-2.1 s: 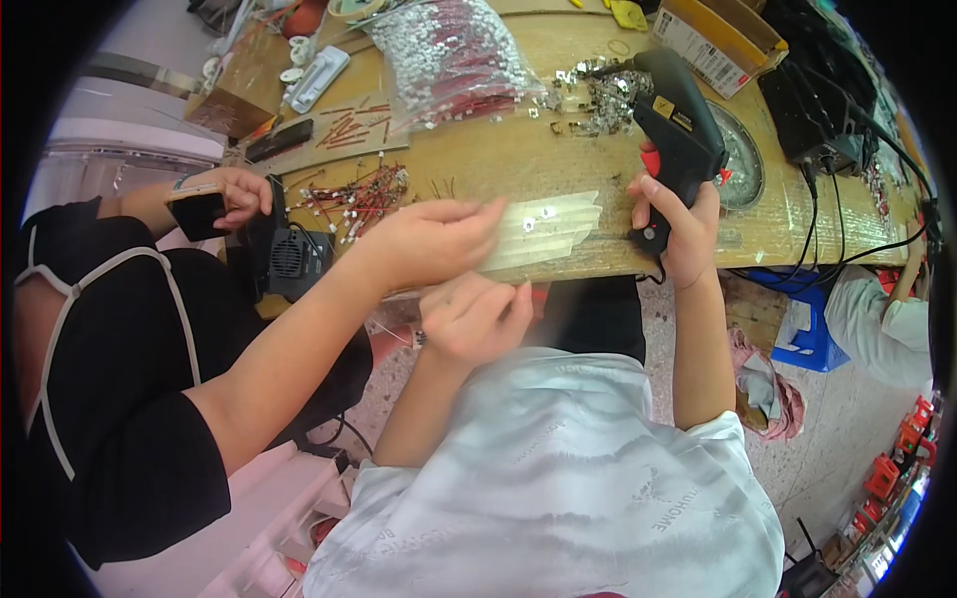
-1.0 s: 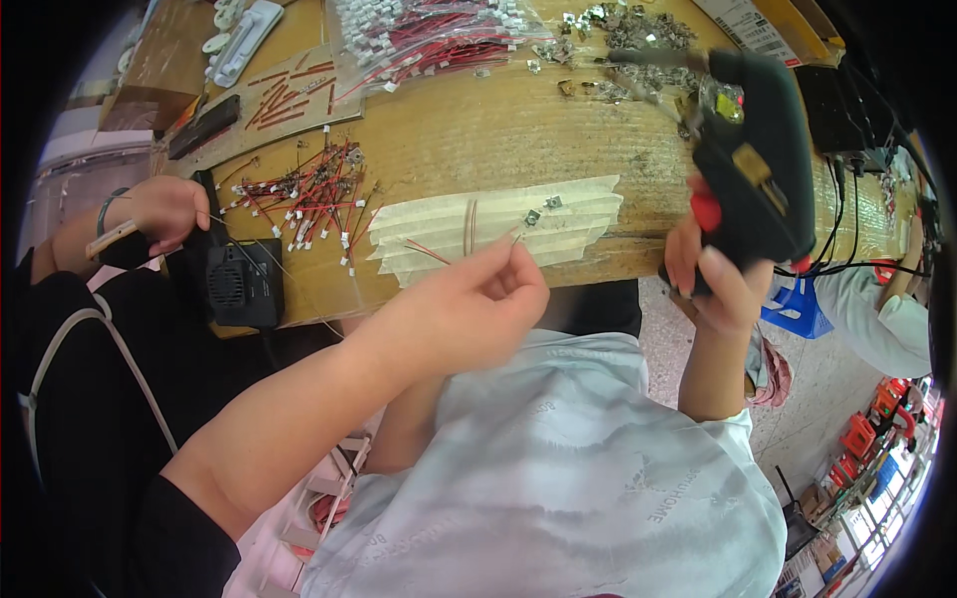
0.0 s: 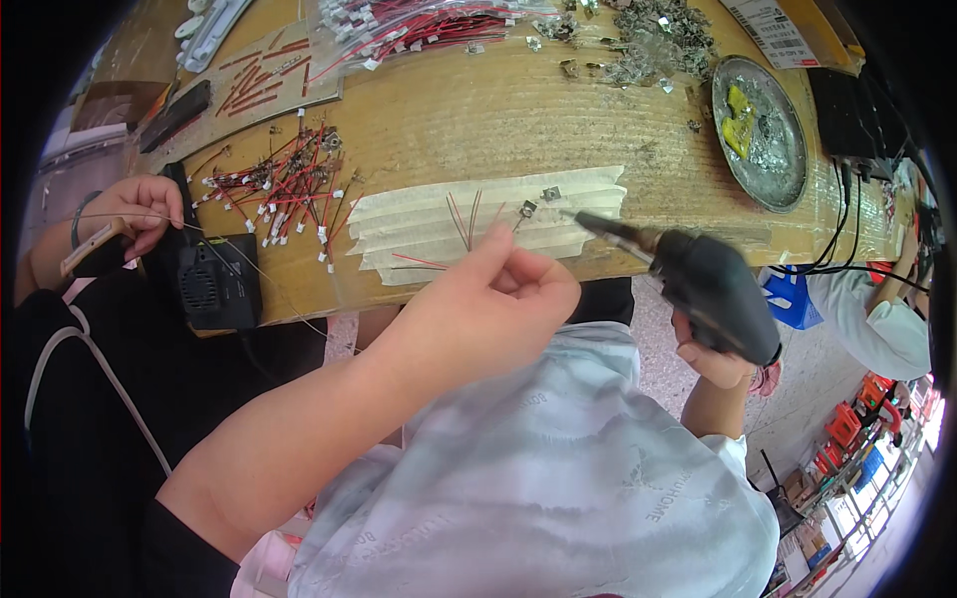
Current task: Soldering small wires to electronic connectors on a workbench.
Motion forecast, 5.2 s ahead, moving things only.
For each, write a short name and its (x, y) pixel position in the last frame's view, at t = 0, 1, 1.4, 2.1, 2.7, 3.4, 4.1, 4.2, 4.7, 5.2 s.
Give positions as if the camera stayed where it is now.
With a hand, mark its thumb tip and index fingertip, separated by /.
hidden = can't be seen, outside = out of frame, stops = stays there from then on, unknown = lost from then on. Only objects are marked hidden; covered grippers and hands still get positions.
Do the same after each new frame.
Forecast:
black soldering gun: (715, 292) (757, 258) (745, 254) (729, 242) (740, 247) (764, 263) (719, 237) (716, 231) (762, 250) (808, 260)
red and black wire with white plug: hidden hidden hidden hidden (521, 268) (605, 351) (573, 339) (566, 338) (495, 253) (498, 247)
left hand: (489, 227)/(504, 258) (440, 292)/(458, 287) (444, 267)/(435, 258) (392, 188)/(387, 160) (502, 292)/(502, 264) (581, 379)/(597, 337) (548, 347)/(539, 344) (547, 343)/(532, 347) (473, 250)/(472, 255) (476, 253)/(476, 254)
right hand: (673, 353)/(672, 304) (686, 328)/(684, 264) (676, 330)/(682, 255) (667, 321)/(670, 251) (641, 328)/(657, 276) (619, 351)/(667, 252) (582, 343)/(609, 246) (580, 341)/(605, 242) (630, 313)/(667, 229) (681, 329)/(713, 235)

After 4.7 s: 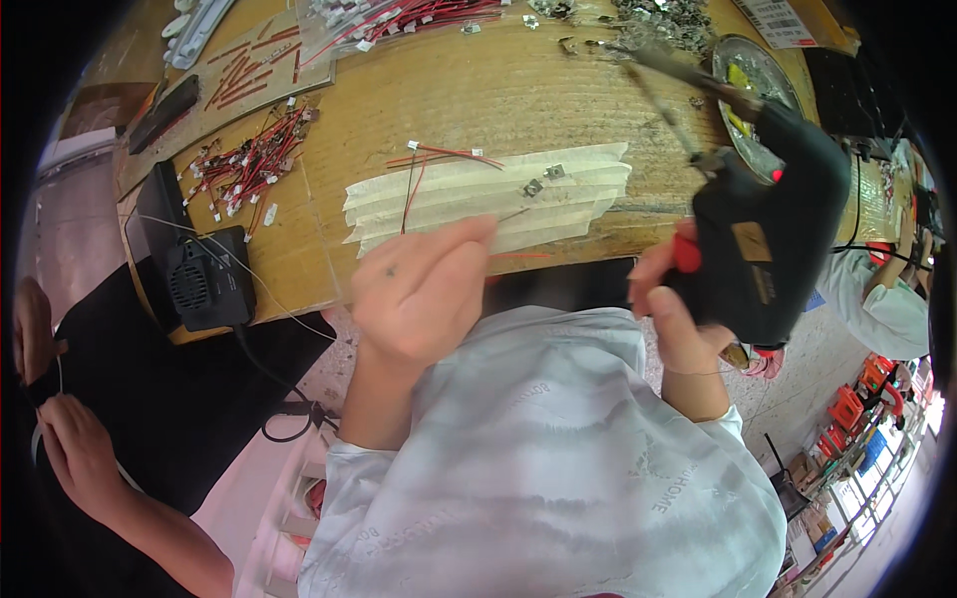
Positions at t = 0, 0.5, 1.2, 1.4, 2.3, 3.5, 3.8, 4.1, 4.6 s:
black soldering gun: (770, 224) (817, 234) (685, 316) (688, 312) (686, 302) (682, 298) (682, 296) (682, 295) (734, 325)
right hand: (639, 293)/(672, 206) (692, 308)/(720, 211) (623, 365)/(622, 327) (624, 374)/(622, 333) (622, 361)/(625, 338) (619, 354)/(627, 339) (619, 351)/(628, 336) (620, 337)/(629, 324) (635, 374)/(639, 342)

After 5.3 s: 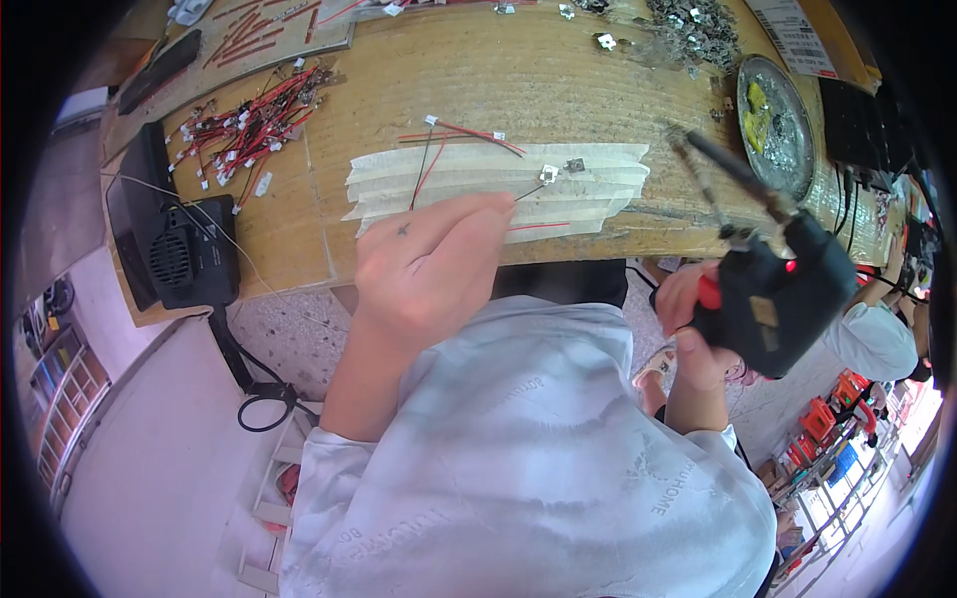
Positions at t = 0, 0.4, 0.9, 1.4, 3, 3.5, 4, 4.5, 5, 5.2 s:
black soldering gun: (781, 296) (819, 214) (793, 176) (785, 174) (768, 246) (748, 244) (746, 219) (718, 187) (801, 197) (803, 206)
red and black wire with white plug: (514, 209) (522, 209) (270, 141) hidden hidden hidden hidden hidden hidden hidden
red and black wire with white plug: (425, 170) (425, 170) (425, 170) (425, 170) (620, 345) (619, 343) (603, 319) (554, 274) (519, 210) (526, 210)
left hand: (499, 209)/(493, 222) (499, 208)/(496, 225) (282, 158)/(271, 152) (425, 176)/(393, 146) (586, 353)/(591, 337) (603, 349)/(617, 322) (557, 306)/(580, 292) (533, 251)/(539, 255) (496, 210)/(508, 198) (496, 208)/(511, 196)
right hand: (667, 348)/(687, 251) (742, 263)/(753, 174) (723, 241)/(725, 158) (713, 239)/(724, 162) (627, 351)/(670, 251) (620, 349)/(661, 254) (615, 325)/(650, 226) (596, 279)/(620, 209) (697, 245)/(722, 176) (707, 255)/(727, 180)

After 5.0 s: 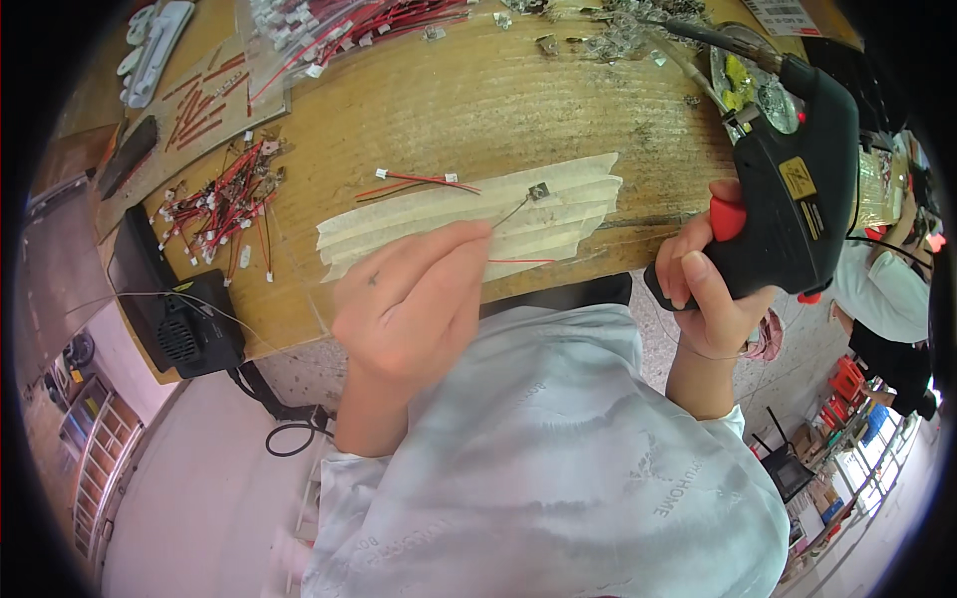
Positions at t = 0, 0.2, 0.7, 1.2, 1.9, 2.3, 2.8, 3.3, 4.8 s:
black soldering gun: (796, 182) (798, 193) (747, 288) (696, 309) (684, 305) (680, 302) (679, 300) (677, 297) (738, 201)
left hand: (468, 246)/(475, 236) (468, 243)/(479, 233) (470, 248)/(481, 235) (473, 243)/(480, 232) (472, 244)/(479, 231) (472, 242)/(482, 229) (473, 242)/(480, 229) (473, 242)/(484, 229) (330, 218)/(289, 187)
right hand: (684, 251)/(706, 168) (695, 262)/(712, 171) (647, 348)/(661, 294) (627, 362)/(634, 331) (623, 357)/(630, 314) (619, 352)/(628, 312) (620, 349)/(627, 306) (618, 356)/(623, 313) (662, 263)/(676, 201)

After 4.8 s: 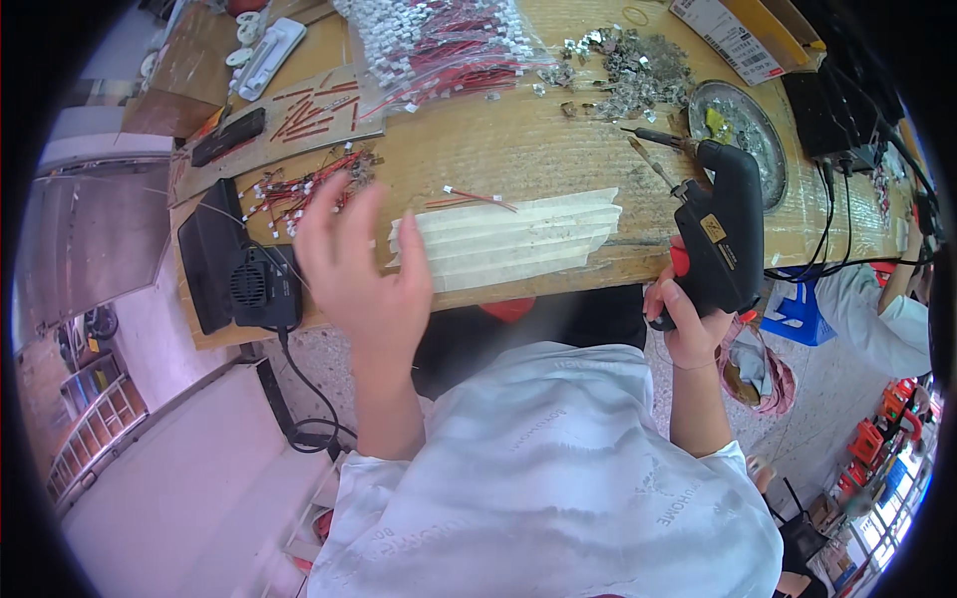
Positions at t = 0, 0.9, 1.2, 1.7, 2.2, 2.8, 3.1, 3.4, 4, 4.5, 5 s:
black soldering gun: (721, 227) (755, 232) (753, 226) (755, 228) (750, 224) (756, 223) (705, 216) (715, 217) (627, 264) (609, 250) (616, 254)
red and black wire with white plug: (478, 197) (478, 197) (478, 197) (478, 197) (478, 197) (460, 187) (426, 164) (396, 146) (569, 329) (549, 323) (556, 328)
left hand: (400, 218)/(377, 184) (613, 180)/(622, 169) (579, 227)/(583, 220) (559, 226)/(576, 213) (571, 229)/(577, 211) (462, 196)/(464, 185) (398, 178)/(396, 171) (384, 157)/(386, 147) (555, 338)/(567, 329) (547, 326)/(548, 319) (553, 329)/(560, 320)
right hand: (659, 283)/(671, 233) (697, 275)/(698, 224) (695, 271)/(692, 221) (697, 273)/(695, 220) (692, 272)/(690, 221) (697, 271)/(696, 217) (655, 265)/(663, 233) (663, 267)/(677, 232) (584, 356)/(599, 301) (570, 342)/(582, 280) (580, 339)/(586, 291)

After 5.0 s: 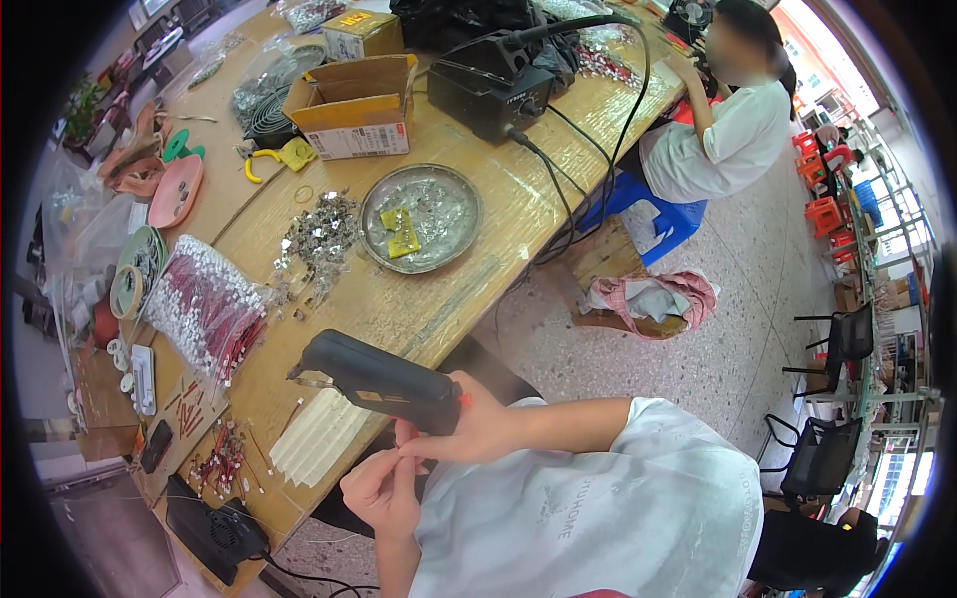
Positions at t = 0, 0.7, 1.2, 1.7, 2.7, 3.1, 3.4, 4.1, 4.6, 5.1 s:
black soldering gun: (383, 383) (385, 378) (386, 378) (387, 376) (398, 372) (458, 304) (496, 356) (495, 337) (495, 344) (516, 384)
red and black wire with white plug: (401, 451) (404, 443) (403, 445) (401, 444) (405, 437) (336, 413) (343, 408) (348, 403) stops
left hand: (403, 452)/(405, 443) (405, 447)/(406, 441) (389, 452)/(392, 443) (358, 456)/(362, 449) (395, 442)/(383, 478) (332, 421)/(332, 459) (352, 419)/(345, 438) (362, 423)/(349, 443) (362, 423)/(350, 438) (364, 425)/(352, 432)
right hand: (404, 452)/(384, 420) (409, 446)/(400, 423) (409, 447)/(390, 415) (407, 447)/(390, 414) (412, 441)/(402, 415) (440, 395)/(430, 362) (485, 432)/(471, 403) (469, 424)/(460, 389) (474, 429)/(456, 382) (498, 436)/(479, 410)

